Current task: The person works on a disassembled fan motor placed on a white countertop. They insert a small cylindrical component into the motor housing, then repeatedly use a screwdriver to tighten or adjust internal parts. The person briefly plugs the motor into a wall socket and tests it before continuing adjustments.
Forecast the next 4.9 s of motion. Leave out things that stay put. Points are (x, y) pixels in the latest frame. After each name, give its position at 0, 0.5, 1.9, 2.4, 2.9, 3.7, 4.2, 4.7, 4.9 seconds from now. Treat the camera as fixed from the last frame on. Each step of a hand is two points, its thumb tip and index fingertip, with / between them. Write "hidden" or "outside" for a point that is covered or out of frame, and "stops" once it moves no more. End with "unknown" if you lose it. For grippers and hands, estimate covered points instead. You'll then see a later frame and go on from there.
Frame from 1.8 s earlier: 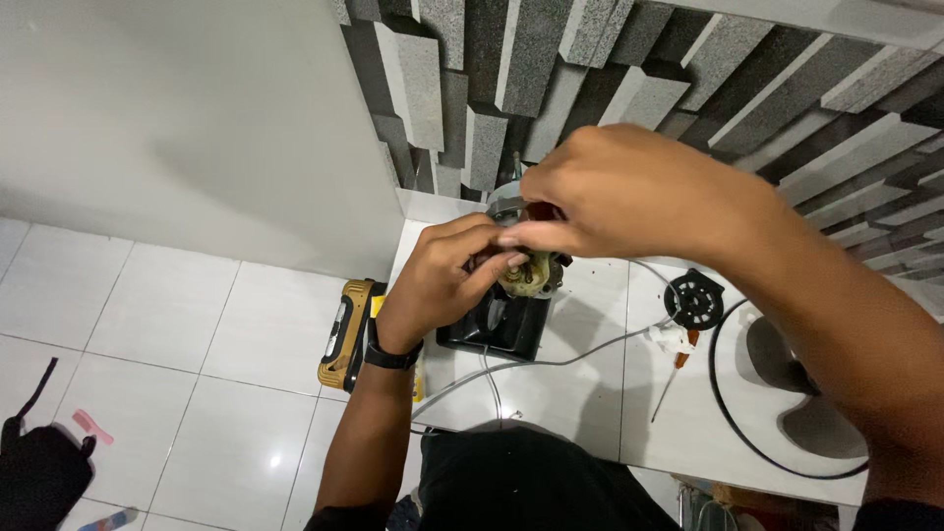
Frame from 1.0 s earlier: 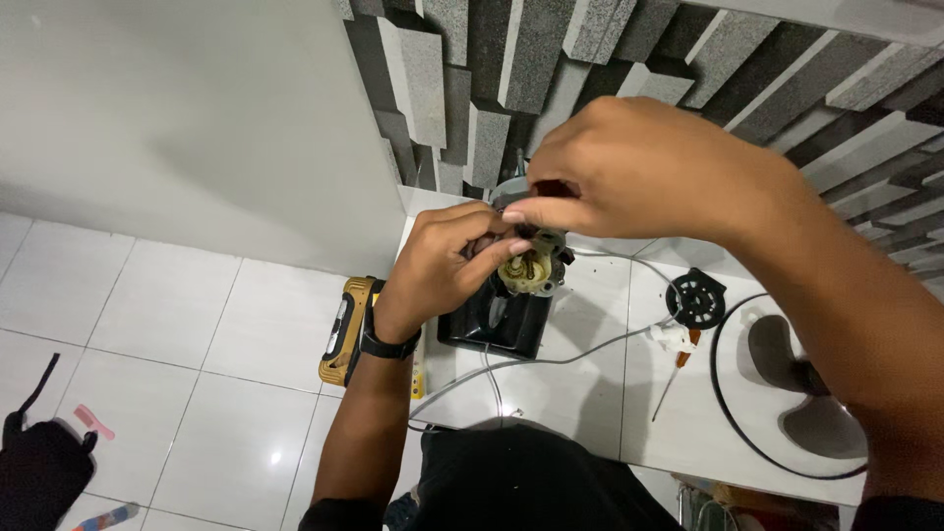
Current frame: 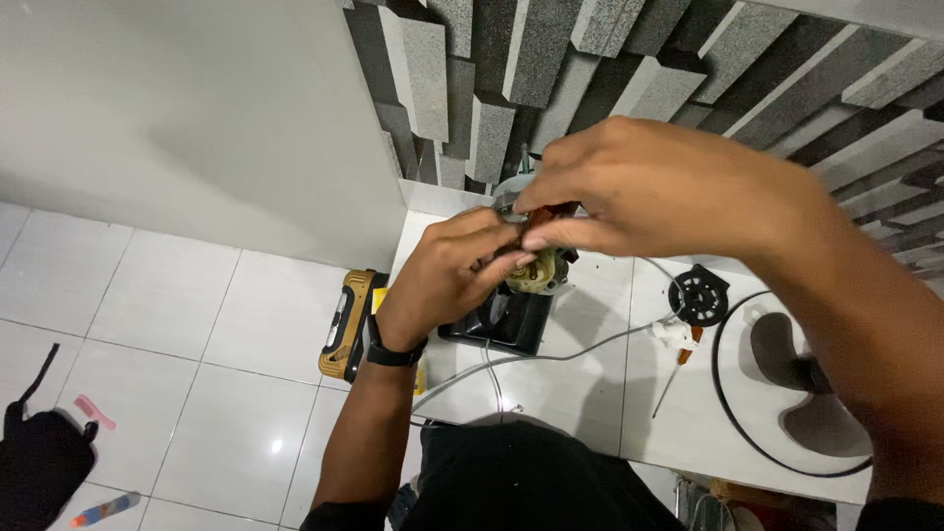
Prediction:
brown-handled screwdriver: (541, 217) (547, 202) (546, 213) (533, 222) (534, 224) (561, 201) (547, 216) (534, 227) (532, 229)
right hand: (538, 247)/(521, 209) (520, 245)/(549, 193) (527, 249)/(577, 209) (536, 251)/(534, 215) (539, 252)/(522, 205) (528, 222)/(568, 207) (545, 243)/(530, 214) (552, 241)/(519, 215) (546, 247)/(519, 214)

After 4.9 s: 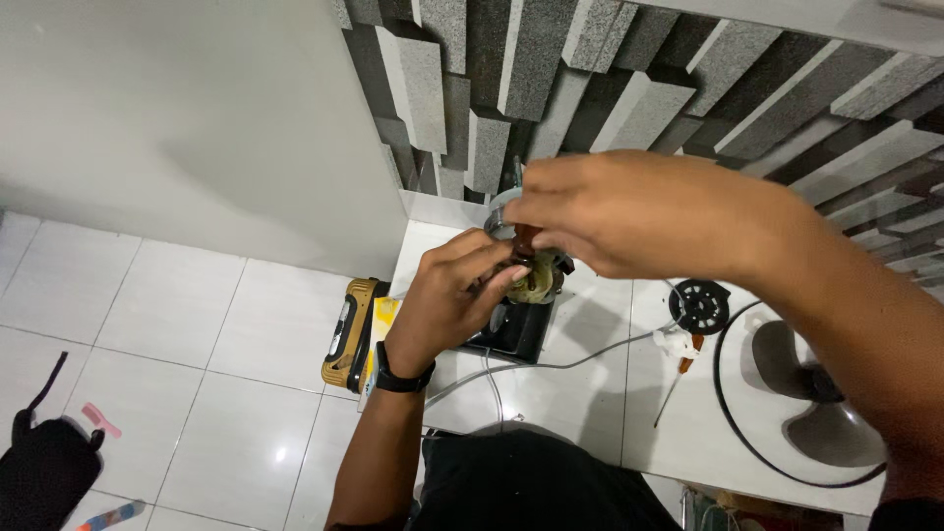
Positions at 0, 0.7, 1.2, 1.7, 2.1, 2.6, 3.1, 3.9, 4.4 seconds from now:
brown-handled screwdriver: (527, 237) (533, 237) (553, 208) (575, 270) (566, 276) (575, 272) stops
left hand: (524, 274)/(518, 253) (526, 275)/(523, 252) (528, 273)/(520, 249) (527, 278)/(521, 252) (530, 309)/(509, 272) (536, 309)/(518, 273) (522, 283)/(512, 257) (521, 282)/(496, 277) (517, 285)/(494, 279)
right hand: (540, 255)/(514, 223) (544, 255)/(535, 224) (560, 216)/(539, 196) (532, 273)/(528, 249) (527, 273)/(531, 259) (531, 269)/(537, 257) (534, 277)/(535, 256) (534, 277)/(535, 258) (534, 286)/(532, 261)

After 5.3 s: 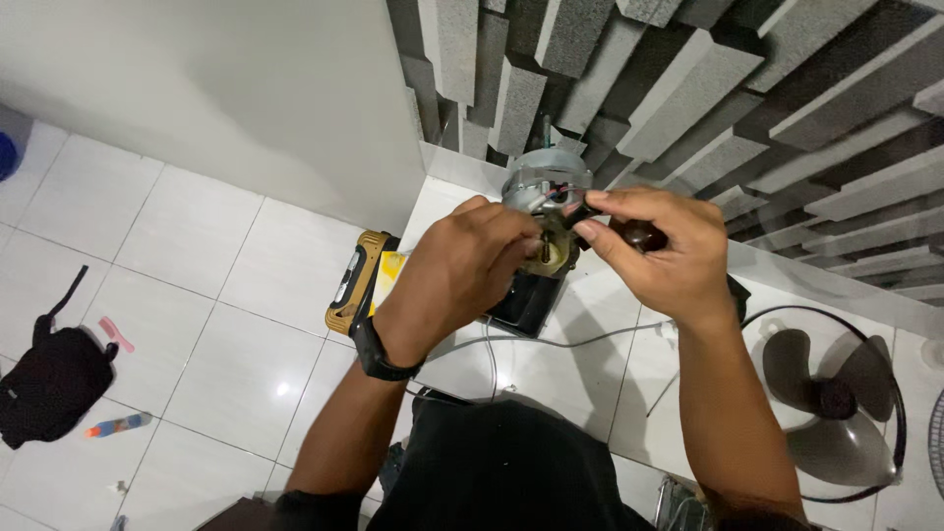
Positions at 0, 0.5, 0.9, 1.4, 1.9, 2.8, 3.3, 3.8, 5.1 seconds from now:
brown-handled screwdriver: (625, 230) (598, 264) (594, 266) (594, 261) (591, 234) (633, 192) (617, 187) (622, 175) outside
small black plastic part: hidden hidden hidden hidden (528, 222) (522, 201) (487, 169) (524, 204) outside
left hand: (532, 245)/(529, 237) (536, 246)/(548, 227) (542, 243)/(541, 235) (528, 251)/(540, 223) (516, 245)/(521, 189) (530, 224)/(521, 176) (465, 165)/(480, 164) (534, 229)/(529, 179) outside
right hand: (582, 230)/(597, 202) (557, 258)/(569, 236) (559, 258)/(565, 241) (556, 249)/(561, 233) (548, 232)/(555, 208) (613, 210)/(629, 127) (595, 200)/(607, 146) (600, 191)/(625, 130) outside

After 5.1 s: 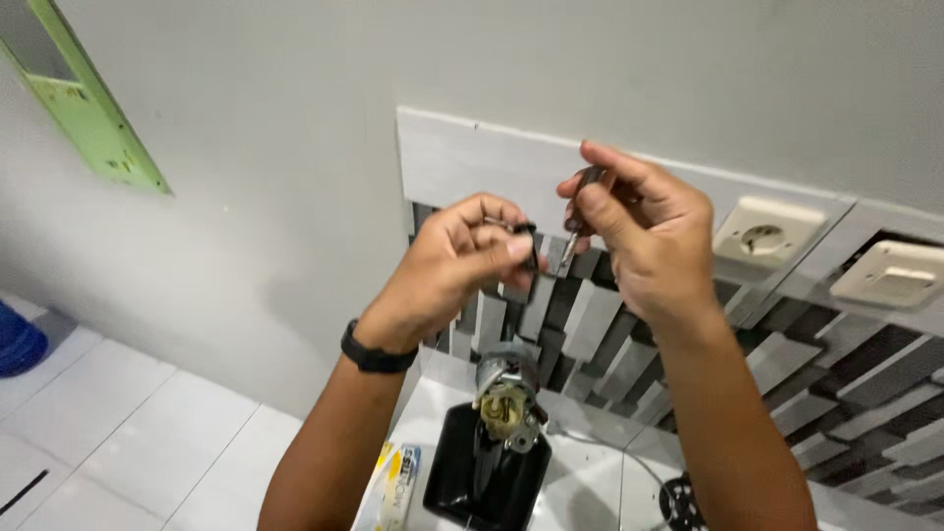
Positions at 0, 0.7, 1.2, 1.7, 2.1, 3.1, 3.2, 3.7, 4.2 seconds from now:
brown-handled screwdriver: (583, 209) (531, 328) (516, 337) (505, 351) (499, 361) (502, 352) (497, 356) (505, 352) (512, 352)
small black plastic part: (529, 245) (503, 359) (499, 367) (493, 370) hidden hidden hidden hidden hidden
left hand: (518, 241)/(521, 224) (505, 376)/(504, 350) (501, 383)/(500, 359) (498, 384)/(496, 361) (498, 387)/(492, 366) (495, 390)/(489, 369) (495, 388)/(483, 375) (494, 392)/(490, 368) (493, 390)/(490, 366)
right hand: (590, 193)/(583, 153) (517, 339)/(518, 310) (506, 350)/(507, 319) (517, 353)/(502, 333) (514, 363)/(495, 349) (487, 372)/(489, 342) (492, 381)/(489, 347) (491, 371)/(498, 345) (503, 379)/(541, 359)

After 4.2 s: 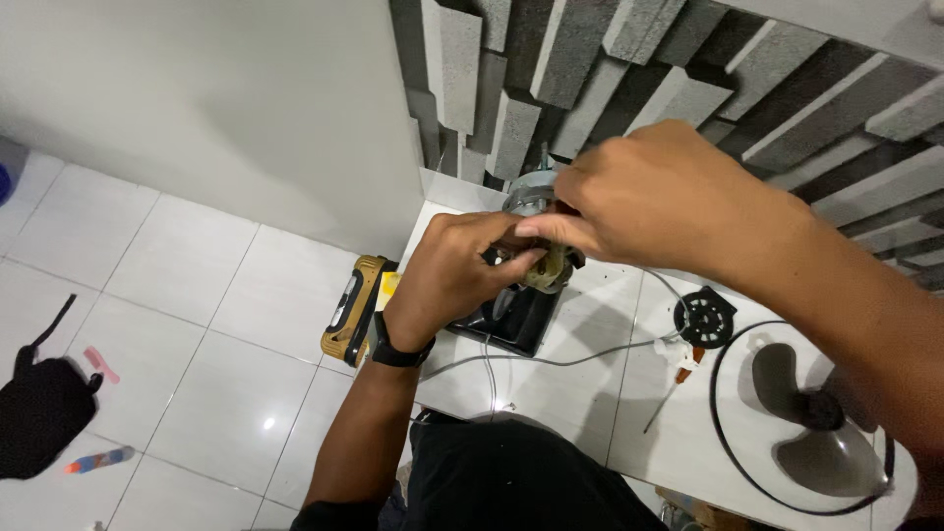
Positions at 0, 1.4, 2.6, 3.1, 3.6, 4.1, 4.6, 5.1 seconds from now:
brown-handled screwdriver: (561, 208) (558, 191) (576, 224) (578, 236) (579, 238) (581, 244) stops
left hand: (537, 258)/(531, 227) (539, 246)/(529, 228) (534, 263)/(524, 220) (535, 278)/(517, 233) (539, 285)/(516, 254) (539, 294)/(519, 260) stops
right hand: (550, 245)/(598, 214) (524, 213)/(584, 197) (540, 226)/(528, 204) (539, 240)/(530, 220) (541, 241)/(534, 222) (541, 246)/(536, 232) (545, 244)/(544, 234) (544, 241)/(543, 231)

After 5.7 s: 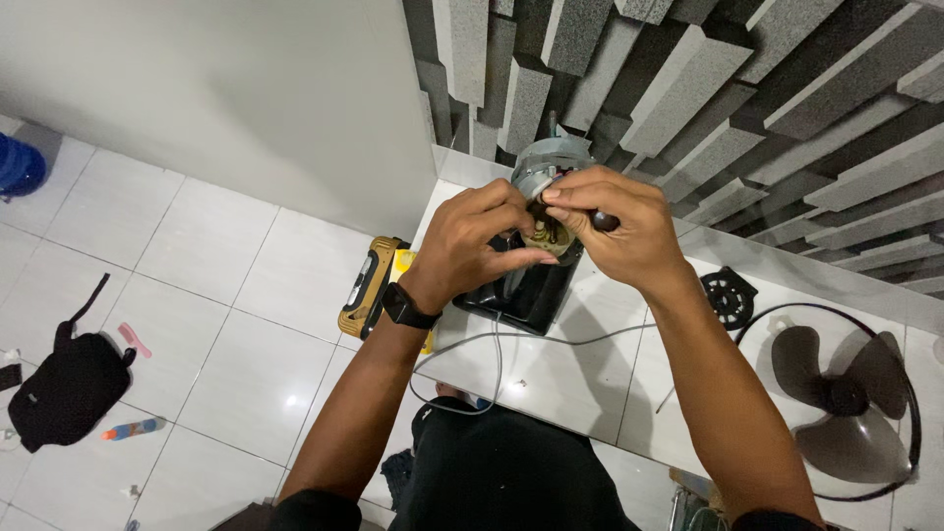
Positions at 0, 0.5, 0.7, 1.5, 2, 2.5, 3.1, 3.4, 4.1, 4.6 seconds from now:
brown-handled screwdriver: (594, 218) (602, 217) (602, 221) (601, 220) (605, 227) (600, 230) (601, 233) stops

